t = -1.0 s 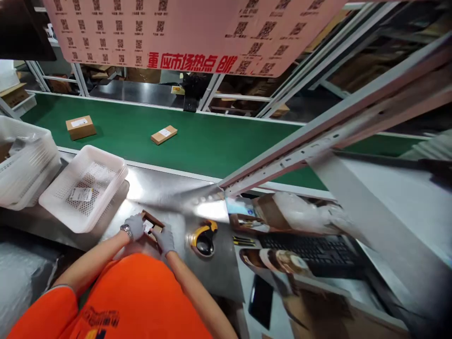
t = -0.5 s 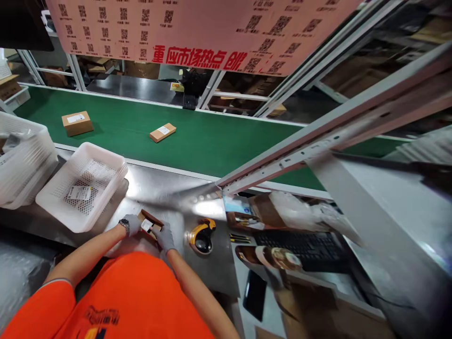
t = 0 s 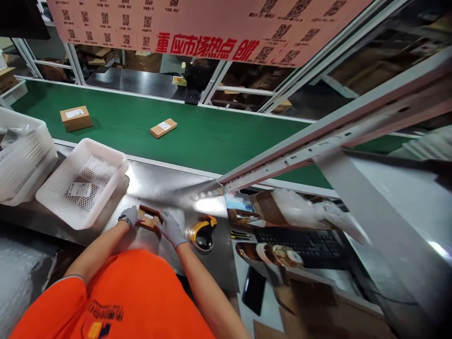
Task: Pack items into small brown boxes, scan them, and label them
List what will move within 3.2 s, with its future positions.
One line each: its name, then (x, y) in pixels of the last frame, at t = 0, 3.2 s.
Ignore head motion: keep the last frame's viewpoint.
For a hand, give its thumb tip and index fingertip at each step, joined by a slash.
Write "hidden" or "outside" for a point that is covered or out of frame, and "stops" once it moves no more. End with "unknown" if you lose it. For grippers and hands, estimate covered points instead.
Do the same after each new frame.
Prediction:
small brown cardboard box: (149, 220) (149, 230)
yellow and black tape dispenser: (202, 234) (161, 236)
left hand: (142, 220)/(135, 212) (150, 216)/(149, 220)
right hand: (158, 223)/(155, 211) (163, 246)/(163, 234)

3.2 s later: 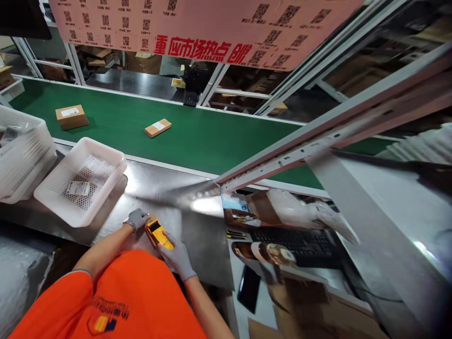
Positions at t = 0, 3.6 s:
yellow and black tape dispenser: (158, 234) (196, 225)
left hand: (147, 215)/(146, 220) (146, 231)/(147, 226)
right hand: (160, 244)/(160, 233) (194, 231)/(196, 220)

